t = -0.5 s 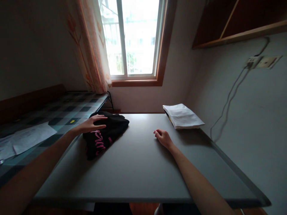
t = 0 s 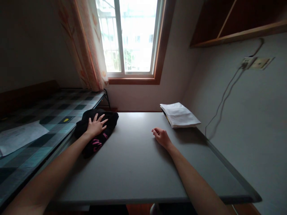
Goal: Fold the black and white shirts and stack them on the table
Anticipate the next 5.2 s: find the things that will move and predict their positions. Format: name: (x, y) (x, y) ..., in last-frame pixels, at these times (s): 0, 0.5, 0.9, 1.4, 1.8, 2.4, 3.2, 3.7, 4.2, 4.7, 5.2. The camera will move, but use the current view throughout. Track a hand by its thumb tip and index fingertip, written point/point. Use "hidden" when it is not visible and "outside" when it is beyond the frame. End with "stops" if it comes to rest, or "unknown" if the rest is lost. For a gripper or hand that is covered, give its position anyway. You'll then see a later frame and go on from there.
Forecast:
white shirt: (180, 115) (180, 115) (180, 113) (173, 104) (143, 123) (145, 128) (150, 129) (147, 132) (153, 132) (155, 133) (155, 135)
left hand: (106, 126)/(108, 120) (106, 126)/(108, 120) (106, 126)/(108, 120) (106, 126)/(107, 120) (106, 126)/(107, 120) (115, 126)/(115, 123) (121, 130)/(123, 130) (122, 129)/(122, 133) (112, 128)/(117, 123) (124, 136)/(129, 132) (132, 141)/(135, 141)
right hand: (154, 129)/(153, 133) (172, 127)/(178, 119) (176, 123)/(178, 120) (181, 105)/(179, 105) (140, 129)/(142, 132) (139, 134)/(137, 136) (151, 131)/(153, 127) (159, 127)/(157, 120) (167, 123)/(165, 119) (151, 131)/(150, 132) (145, 134)/(145, 131)

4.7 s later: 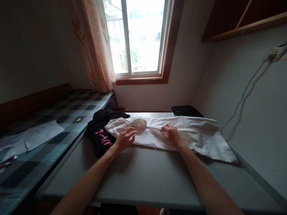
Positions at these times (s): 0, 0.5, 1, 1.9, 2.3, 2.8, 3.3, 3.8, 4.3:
white shirt: (166, 134) (165, 136) (152, 133) (158, 141) (152, 144) (120, 109) (99, 122) (98, 123) (104, 126)
left hand: (134, 136)/(138, 133) (141, 142)/(145, 141) (126, 129)/(127, 133) (130, 130)/(130, 130) (143, 141)/(142, 121) (100, 86)/(98, 85) (110, 136)/(115, 131) (124, 130)/(126, 127) (121, 125)/(120, 120)
right hand: (161, 132)/(160, 133) (155, 135)/(154, 131) (177, 109)/(174, 110) (183, 143)/(184, 142) (161, 113)/(158, 118) (163, 111)/(157, 114) (166, 121)/(165, 123) (168, 125)/(167, 126) (185, 118)/(186, 115)

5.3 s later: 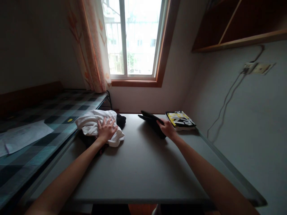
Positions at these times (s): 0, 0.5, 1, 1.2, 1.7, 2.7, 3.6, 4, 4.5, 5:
black shirt with white Nike logo: (152, 124) (142, 128) (152, 129) (152, 128) (158, 128) (153, 142) (149, 134) (146, 136) (148, 138) (151, 137)
left hand: (117, 127)/(116, 121) (119, 126)/(118, 121) (147, 143)/(146, 137) (142, 139)/(141, 140) (133, 125)/(132, 128) (141, 142)/(146, 138) (115, 121)/(116, 118) (123, 127)/(129, 126) (127, 126)/(133, 126) (126, 127)/(129, 124)
right hand: (157, 121)/(155, 121) (152, 121)/(150, 122) (161, 128)/(161, 124) (160, 129)/(160, 124) (197, 126)/(193, 122) (156, 124)/(156, 124) unknown

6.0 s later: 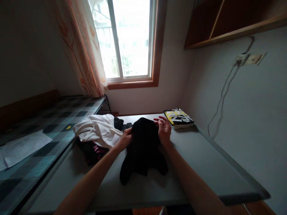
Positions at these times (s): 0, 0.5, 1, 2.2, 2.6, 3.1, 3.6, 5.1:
black shirt with white Nike logo: (144, 146) (119, 99) hidden (93, 130) stops
black shirt with yellow and white print: (178, 117) (178, 117) (178, 117) (178, 117) (178, 117) (178, 117) (162, 115) (154, 133)
left hand: (137, 134)/(135, 135) (99, 82)/(98, 91) unknown
right hand: (159, 121)/(158, 117) (168, 120)/(166, 117) (162, 123)/(160, 121) (172, 125)/(176, 122) (175, 122)/(175, 121) (174, 124)/(174, 121) (166, 119)/(165, 117) (161, 132)/(163, 122)

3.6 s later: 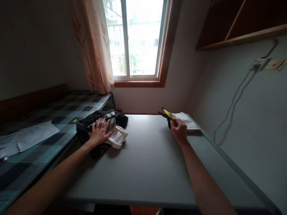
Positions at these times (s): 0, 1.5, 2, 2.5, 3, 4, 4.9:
black shirt with yellow and white print: (168, 116) (159, 133) (159, 134) (157, 130) (158, 132) (155, 132) (166, 136)
left hand: (112, 131)/(109, 120) (146, 151)/(150, 148) (145, 149)/(146, 146) (131, 133)/(131, 135) (132, 139)/(138, 137) (145, 150)/(149, 146) (154, 141)/(155, 137)
right hand: (171, 121)/(171, 119) (165, 133)/(168, 124) (166, 131)/(166, 130) (170, 131)/(169, 128) (193, 125)/(198, 120) (157, 126)/(157, 128) (171, 121)/(169, 121)

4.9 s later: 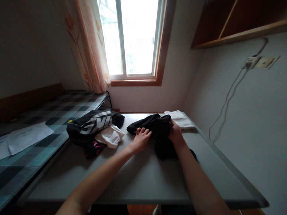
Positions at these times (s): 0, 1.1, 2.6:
black shirt with yellow and white print: (161, 134) (150, 134) (137, 131)
left hand: (150, 139)/(151, 136) (104, 125)/(103, 124) (121, 111)/(122, 115)

